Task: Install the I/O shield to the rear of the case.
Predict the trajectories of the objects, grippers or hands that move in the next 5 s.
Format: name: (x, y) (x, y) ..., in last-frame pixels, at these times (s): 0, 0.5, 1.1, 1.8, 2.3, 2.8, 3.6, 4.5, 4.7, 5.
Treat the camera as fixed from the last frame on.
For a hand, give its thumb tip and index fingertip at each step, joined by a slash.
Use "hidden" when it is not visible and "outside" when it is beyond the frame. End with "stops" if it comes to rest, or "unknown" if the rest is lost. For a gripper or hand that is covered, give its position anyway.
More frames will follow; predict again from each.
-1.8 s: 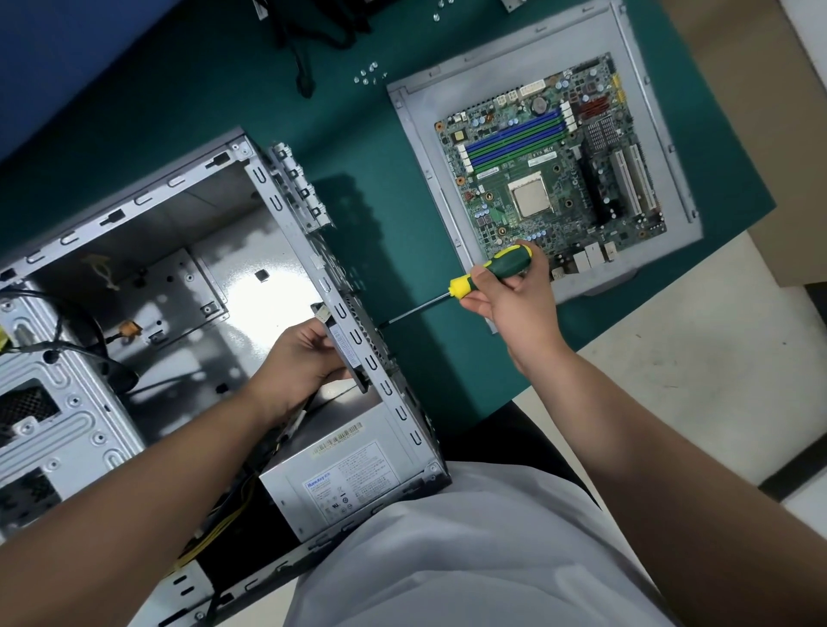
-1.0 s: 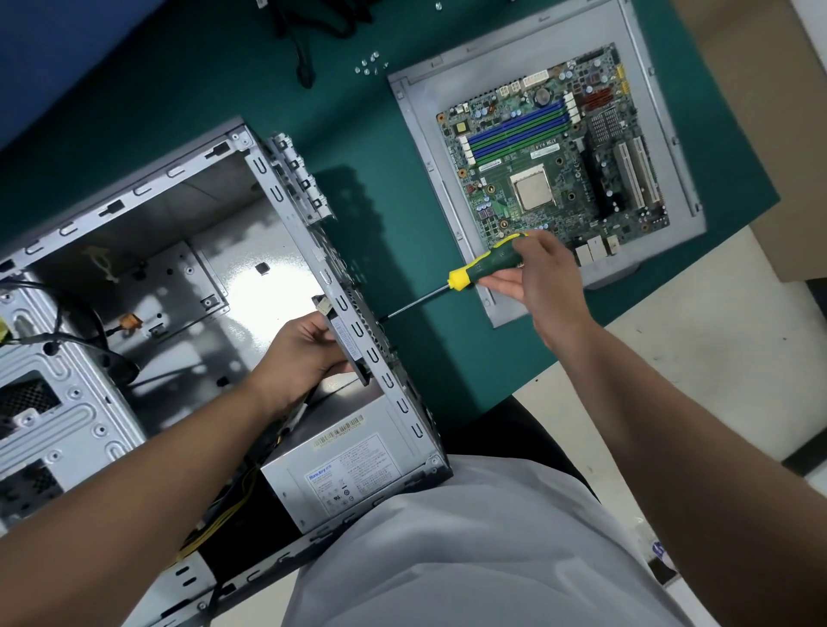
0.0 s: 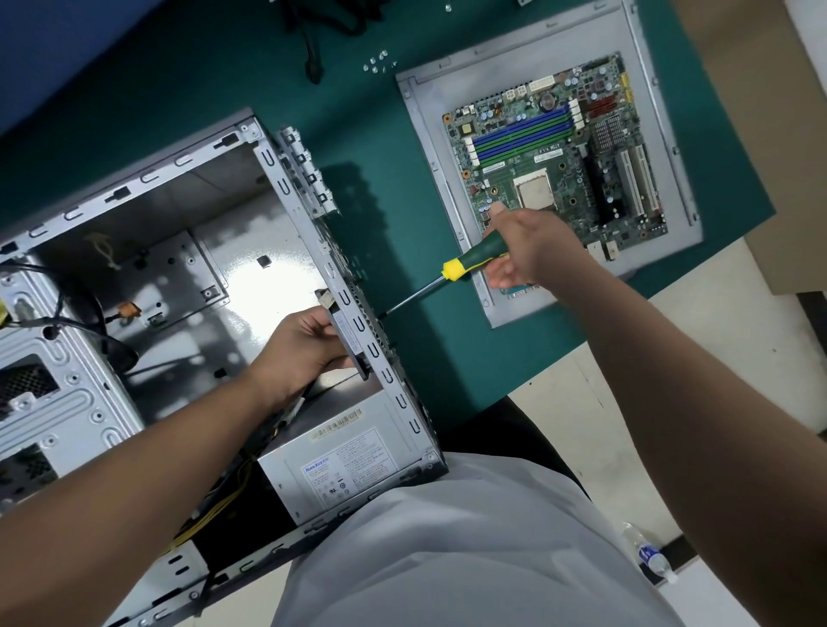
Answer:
yellow and green screwdriver: (455, 269) (455, 270) (456, 270) (458, 275) (457, 273) (456, 272) (400, 225) (393, 240) stops
right hand: (493, 216)/(488, 238) (500, 218)/(490, 240) (500, 217)/(492, 230) (504, 231)/(496, 239) (499, 229)/(488, 233) (504, 232)/(490, 240) (444, 255)/(447, 239) (381, 74)/(377, 63) (368, 61)/(366, 59) (374, 65)/(366, 72)

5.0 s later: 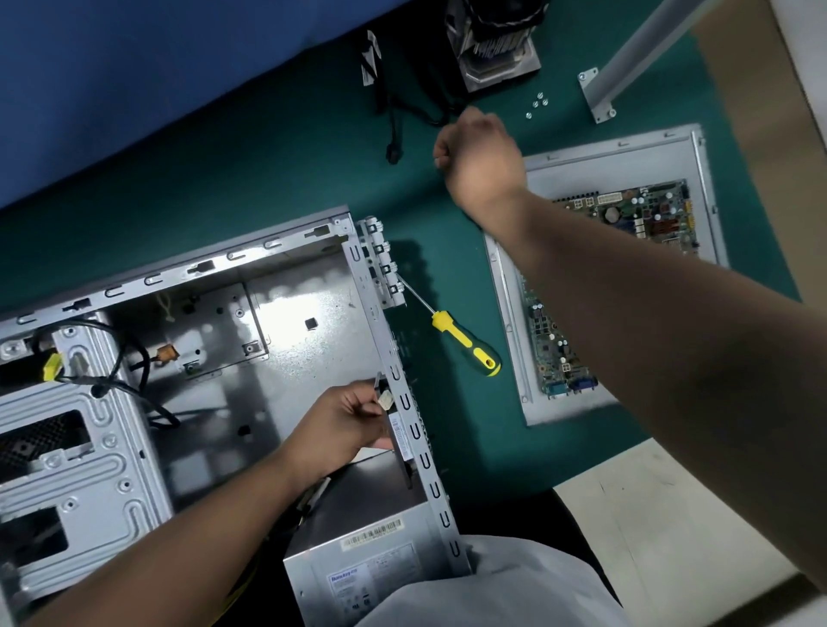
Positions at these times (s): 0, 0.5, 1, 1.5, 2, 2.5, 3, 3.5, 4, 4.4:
small screw: hidden (446, 371) (436, 423) (428, 428) stops
left hand: (392, 435)/(403, 420) (388, 435)/(400, 424) (387, 443)/(387, 431) (391, 446)/(400, 441) (392, 444)/(403, 434) (393, 444)/(401, 437) (390, 448)/(398, 440) (389, 448)/(389, 437) stops
right hand: (455, 157)/(445, 161) (448, 375)/(445, 368) (437, 422)/(436, 416) (429, 428)/(429, 428) stops

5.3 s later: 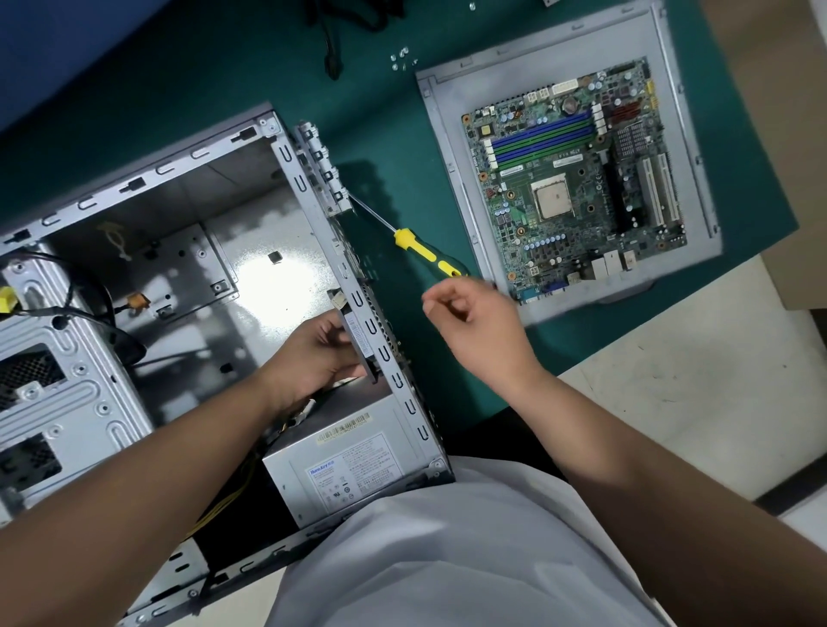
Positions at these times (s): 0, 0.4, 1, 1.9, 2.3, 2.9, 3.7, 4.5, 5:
yellow and green screwdriver: (406, 239) (408, 236) (460, 224) (482, 296) (484, 302) (481, 298) stops
right hand: (432, 301)/(427, 290) (435, 271)/(443, 241) (450, 236)/(470, 176) (498, 276)/(528, 256) (495, 274)/(532, 263) (521, 231)/(523, 273) (511, 230)/(507, 262) (517, 236)/(513, 272) (525, 253)/(512, 257)

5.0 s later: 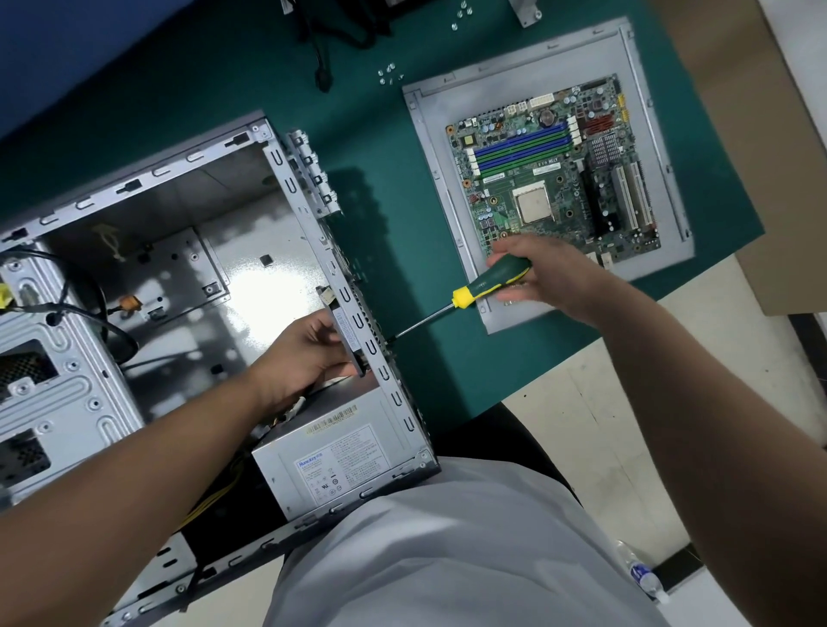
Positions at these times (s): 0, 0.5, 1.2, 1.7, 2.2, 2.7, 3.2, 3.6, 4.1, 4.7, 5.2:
yellow and green screwdriver: (464, 297) (463, 296) (459, 290) (459, 291) (460, 295) (458, 294) (460, 297) (461, 300) (460, 295) (432, 262) (454, 263)
thin black fan cable: hidden hidden hidden hidden hidden hidden hidden hidden hidden (325, 363) (349, 372)
left hand: (349, 363)/(355, 349) (350, 364)/(356, 350) (352, 361)/(359, 348) (351, 362)/(357, 350) (350, 361)/(358, 347) (347, 362)/(357, 344) (348, 361)/(359, 344) (348, 361)/(358, 342) (352, 360)/(364, 342) (299, 361)/(316, 366) (330, 381)/(346, 377)
right hand: (506, 254)/(495, 258) (514, 253)/(494, 248) (504, 229)/(497, 260) (506, 259)/(499, 259) (506, 247)/(488, 249) (506, 250)/(490, 260) (507, 250)/(490, 258) (503, 255)/(489, 263) (491, 240)/(497, 268) (441, 285)/(461, 268) (455, 281)/(484, 262)

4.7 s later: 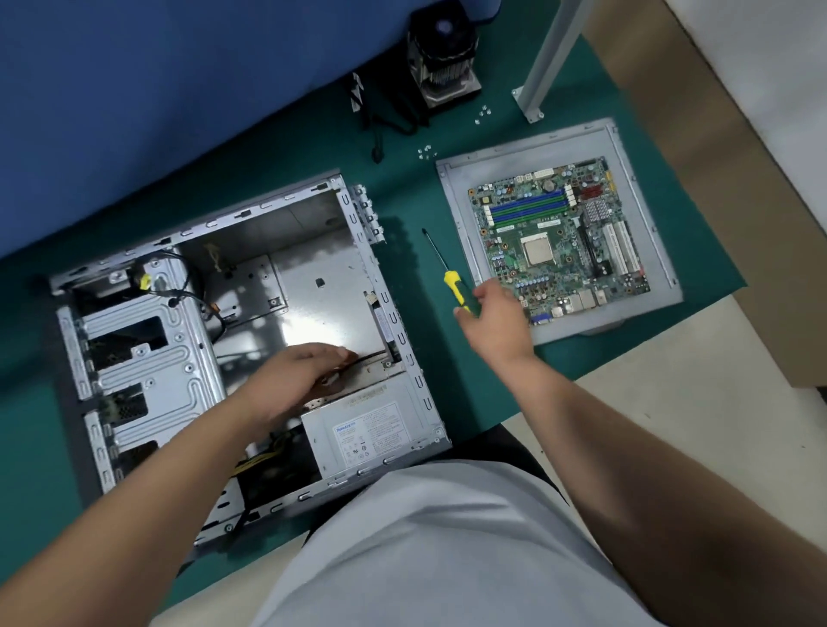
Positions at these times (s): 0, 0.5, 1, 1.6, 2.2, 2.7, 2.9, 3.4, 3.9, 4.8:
yellow and green screwdriver: (452, 279) (470, 283) (359, 321) (359, 321) (359, 321) (359, 321) (398, 289) (476, 257) (468, 275) (471, 272)
thin black fan cable: (362, 359) (377, 376) (366, 394) (363, 395) (354, 374) (374, 369) (377, 361) (376, 363) (368, 372) (203, 460)
left hand: (342, 354)/(354, 362) (366, 370)/(378, 369) (370, 371)/(387, 373) (369, 371)/(385, 372) (388, 350)/(385, 363) (387, 337)/(385, 358) (390, 336)/(384, 366) (392, 336)/(392, 361) (376, 340)/(369, 371) (219, 369)/(184, 292)
right hand: (460, 308)/(477, 297) (471, 307)/(496, 294) (385, 383)/(379, 344) (404, 354)/(396, 350) (388, 333)/(381, 319) (431, 287)/(428, 284) (408, 305)/(429, 307) (492, 283)/(499, 279) (451, 264)/(468, 248) (377, 246)/(346, 172)

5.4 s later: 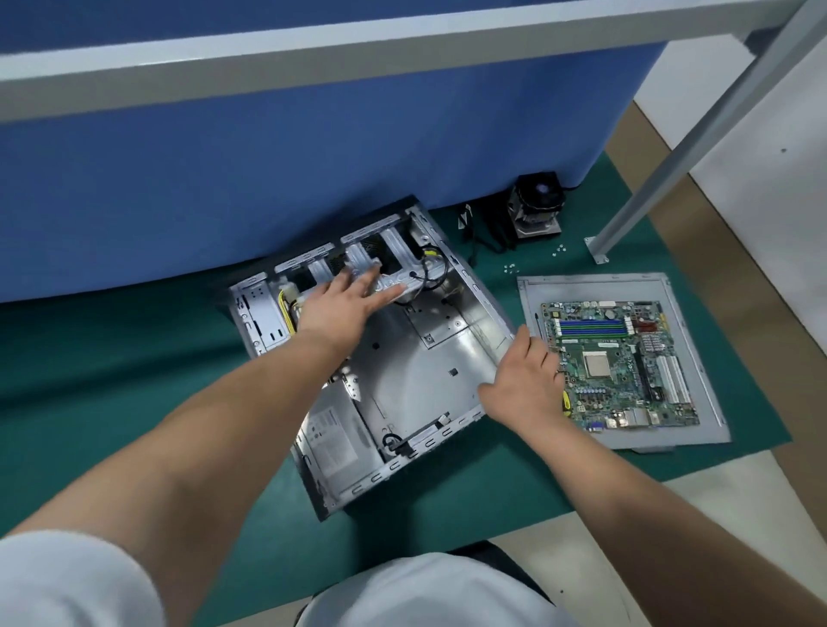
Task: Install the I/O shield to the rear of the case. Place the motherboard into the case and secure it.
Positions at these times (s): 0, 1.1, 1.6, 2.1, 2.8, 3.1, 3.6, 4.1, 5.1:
open metal computer case: (381, 356) (381, 359) (382, 357) (384, 356) (389, 370) (383, 380) (352, 377) stops
green motherboard: (618, 365) (618, 365) (618, 365) (618, 365) (618, 365) (618, 365) (618, 365) (615, 361) (660, 347)
black power cable with white tag: (302, 528) (302, 528) (257, 319) (239, 326) (239, 326) (239, 326) (239, 326) hidden hidden
left hand: (338, 316)/(400, 275) (273, 352)/(252, 292) (259, 313)/(241, 315) (275, 355)/(250, 320) (276, 392)/(264, 351) (288, 381)/(262, 340) (512, 327)/(527, 302) (578, 399)/(589, 374) (625, 333)/(604, 339)
right hand: (486, 387)/(527, 328) (495, 366)/(493, 349) (485, 355)/(493, 350) (483, 353)/(492, 332) (504, 371)/(499, 325) (492, 359)/(502, 333) (561, 320)/(561, 309) (661, 379)/(682, 373) (706, 365)/(745, 379)

